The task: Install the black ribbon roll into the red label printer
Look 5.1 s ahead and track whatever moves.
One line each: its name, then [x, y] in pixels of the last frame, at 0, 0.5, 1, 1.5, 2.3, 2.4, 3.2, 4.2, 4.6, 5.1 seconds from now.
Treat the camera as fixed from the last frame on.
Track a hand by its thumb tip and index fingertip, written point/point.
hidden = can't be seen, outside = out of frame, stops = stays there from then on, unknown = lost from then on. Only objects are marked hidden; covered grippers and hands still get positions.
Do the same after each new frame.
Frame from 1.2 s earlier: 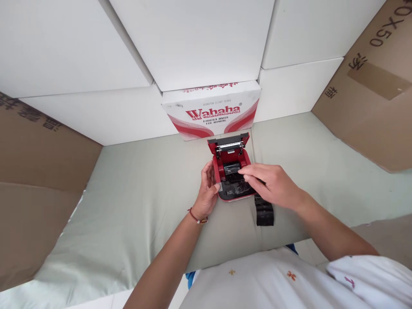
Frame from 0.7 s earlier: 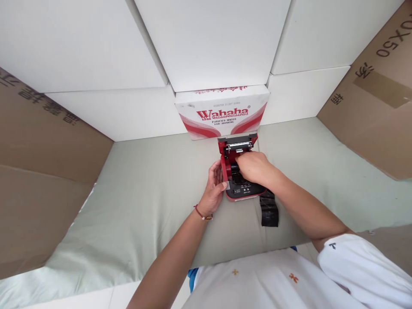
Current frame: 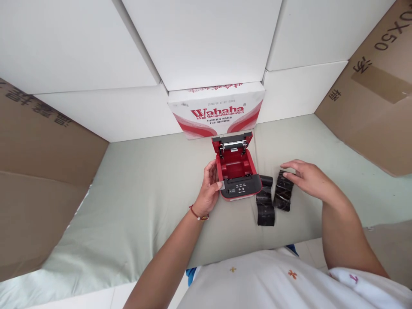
black ribbon roll: [265, 196] [274, 181] [233, 170] [229, 168] [235, 168] [235, 168] hidden hidden hidden [233, 167]
left hand: [222, 181]/[216, 161] [222, 181]/[217, 161] [222, 181]/[216, 161] [222, 181]/[217, 161] [232, 191]/[216, 166] [233, 190]/[215, 165] [231, 192]/[224, 174] [223, 183]/[205, 161] [223, 184]/[208, 165] [223, 183]/[216, 169]
right hand: [284, 172]/[278, 169] [281, 181]/[271, 176] [240, 167]/[235, 166] [234, 185]/[227, 185] [242, 196]/[230, 190] [244, 175]/[233, 160] [248, 179]/[241, 174] [246, 211]/[230, 201] [245, 206]/[225, 201] [241, 163]/[237, 163]

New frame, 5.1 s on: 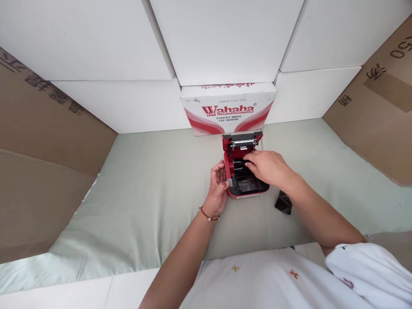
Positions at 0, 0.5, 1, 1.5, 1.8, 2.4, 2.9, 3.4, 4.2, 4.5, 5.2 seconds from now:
black ribbon roll: [284, 201] [284, 201] [284, 201] [284, 201] [284, 201] [287, 192] [289, 187] [289, 195] [240, 166] [240, 165] [244, 170]
black ribbon roll: [241, 166] [241, 165] [244, 167] [241, 166] [249, 163] [300, 180] [272, 150] stops
left hand: [231, 180]/[223, 166] [230, 181]/[224, 166] [230, 180]/[224, 165] [230, 181]/[223, 167] [230, 181]/[225, 166] [230, 180]/[225, 166] [230, 180]/[225, 166] [230, 180]/[225, 167] [245, 198]/[248, 189] [253, 201]/[262, 190] [253, 197]/[260, 190]
right hand: [249, 162]/[245, 162] [249, 164]/[243, 162] [249, 163]/[244, 166] [246, 160]/[242, 162] [254, 167]/[250, 161] [299, 170]/[290, 176] [298, 177]/[294, 175] [293, 195]/[276, 190] [245, 160]/[239, 157] [243, 163]/[237, 160] [256, 164]/[247, 155]

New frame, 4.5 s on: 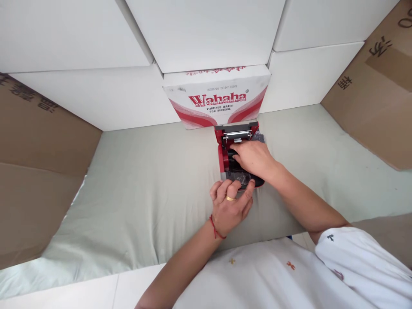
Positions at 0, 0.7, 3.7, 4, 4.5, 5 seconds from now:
left hand: [248, 195]/[256, 184] [248, 191]/[254, 184] [244, 190]/[255, 183] [245, 191]/[254, 184] [220, 176]/[216, 157] [225, 176]/[211, 144]
right hand: [236, 156]/[230, 153] [249, 157]/[239, 148] unknown

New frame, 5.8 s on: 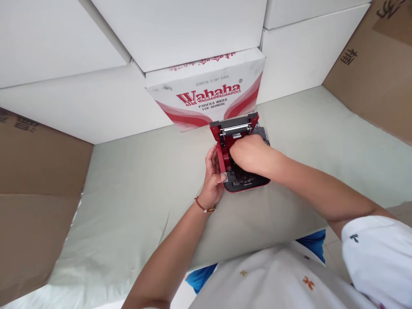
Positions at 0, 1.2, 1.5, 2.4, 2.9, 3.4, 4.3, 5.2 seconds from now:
black ribbon roll: [239, 165] [303, 184] stops
black ribbon roll: [262, 135] [263, 138] [363, 158] [238, 159] stops
left hand: [226, 176]/[217, 146] [226, 175]/[217, 146] [226, 174]/[217, 146] [226, 175]/[217, 148] [226, 174]/[217, 148] [220, 175]/[216, 160] [236, 189]/[241, 189] [236, 190]/[242, 190]
right hand: [236, 153]/[236, 157] [264, 144]/[259, 136] [345, 134]/[314, 142] [243, 157]/[235, 152] [239, 155]/[228, 149] [258, 190]/[245, 181] [257, 114]/[242, 104] [253, 167]/[244, 168]

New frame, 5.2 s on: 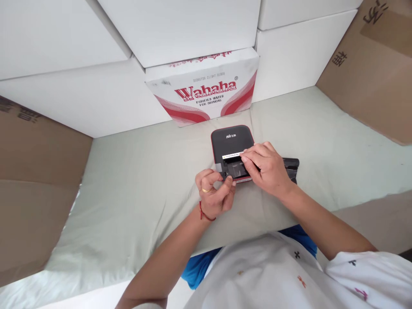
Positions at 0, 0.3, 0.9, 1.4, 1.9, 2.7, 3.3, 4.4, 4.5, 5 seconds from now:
black ribbon roll: [291, 167] [291, 167] [291, 167] [291, 167] [291, 167] [291, 167] [302, 176] [231, 152] [231, 152] hidden
black ribbon roll: [232, 150] [232, 150] [232, 150] [232, 150] [229, 150] [267, 187] stops
left hand: [229, 180]/[235, 180] [223, 178]/[223, 175] [219, 163]/[206, 140] [219, 165]/[211, 146] [219, 165]/[212, 146] [218, 165]/[212, 146] [217, 165]/[212, 147] [242, 181]/[251, 173] [241, 180]/[250, 173] [242, 182]/[249, 175]
right hand: [245, 157]/[237, 159] [238, 185]/[225, 175] [242, 184]/[227, 176] [237, 146]/[235, 150] [238, 150]/[233, 145] [288, 154]/[284, 150] [306, 175]/[292, 168] [231, 127]/[225, 126] [233, 113]/[227, 103] [253, 153]/[238, 154]

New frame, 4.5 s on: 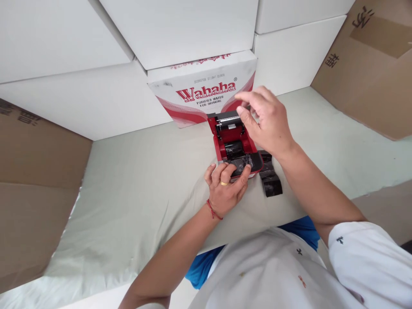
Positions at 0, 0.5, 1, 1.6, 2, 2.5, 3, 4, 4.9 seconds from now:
black ribbon roll: [233, 149] hidden hidden hidden hidden [232, 151] [234, 150] [241, 146] [291, 178]
black ribbon roll: [270, 176] [270, 176] [270, 176] [270, 176] [270, 176] [270, 176] [270, 176] [270, 176] [271, 165]
left hand: [243, 178]/[252, 170] [244, 180]/[251, 172] [242, 177]/[252, 172] [220, 162]/[207, 141] [223, 164]/[206, 137] [223, 164]/[214, 143] [223, 163]/[216, 143] stops
right hand: [235, 112]/[228, 103] [254, 150]/[239, 152] [255, 154]/[242, 158] [258, 177]/[241, 177] [263, 178]/[248, 181] [240, 146]/[238, 147] [243, 145]/[238, 144] [246, 147]/[238, 138] [273, 155]/[266, 150]

